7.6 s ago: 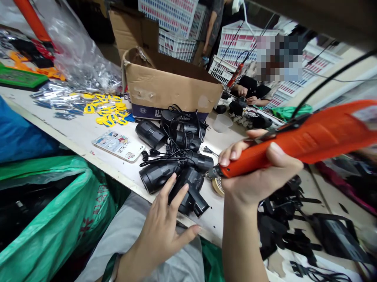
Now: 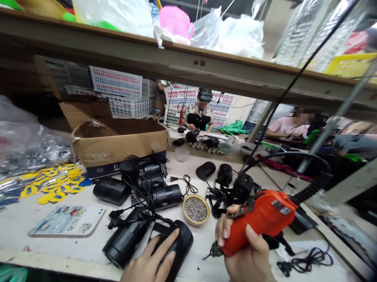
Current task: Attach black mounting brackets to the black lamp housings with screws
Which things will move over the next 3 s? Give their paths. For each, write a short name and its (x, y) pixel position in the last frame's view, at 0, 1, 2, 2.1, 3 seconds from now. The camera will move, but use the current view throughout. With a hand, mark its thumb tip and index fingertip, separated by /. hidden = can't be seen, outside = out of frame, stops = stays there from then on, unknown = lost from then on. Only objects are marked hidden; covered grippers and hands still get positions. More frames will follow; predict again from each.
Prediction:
orange electric screwdriver: (259, 222) (256, 214) (237, 204) (231, 203) (228, 201)
right hand: (246, 223)/(230, 211) (244, 216)/(230, 206) (225, 211)/(209, 200) (220, 211)/(205, 199) (214, 209)/(200, 197)

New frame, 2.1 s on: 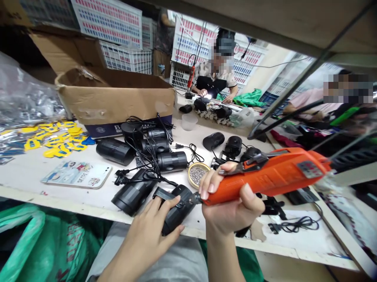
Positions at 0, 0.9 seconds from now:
right hand: (245, 183)/(226, 168) (238, 180)/(220, 165)

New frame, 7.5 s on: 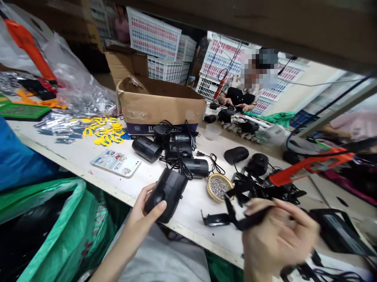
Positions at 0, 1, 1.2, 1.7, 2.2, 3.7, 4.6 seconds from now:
black lamp housing: (167, 194) (43, 166) (110, 179) (145, 194) (155, 186) (160, 187) (163, 189)
black mounting bracket: (250, 220) (161, 205) (151, 209) (158, 210) (162, 183) hidden (177, 185)
black mounting bracket: (217, 219) (207, 210) stops
left hand: (164, 197)/(159, 185) (58, 191)/(23, 166) (114, 189)/(92, 171) (151, 202)/(144, 182) (156, 193)/(149, 178) (165, 194)/(157, 177) (156, 200)/(150, 183)
right hand: (274, 205)/(280, 202) (155, 197)/(153, 186) (145, 213)/(148, 193) (151, 176)/(154, 183) (157, 187)/(153, 180) (167, 179)/(164, 174) (215, 187)/(216, 191)

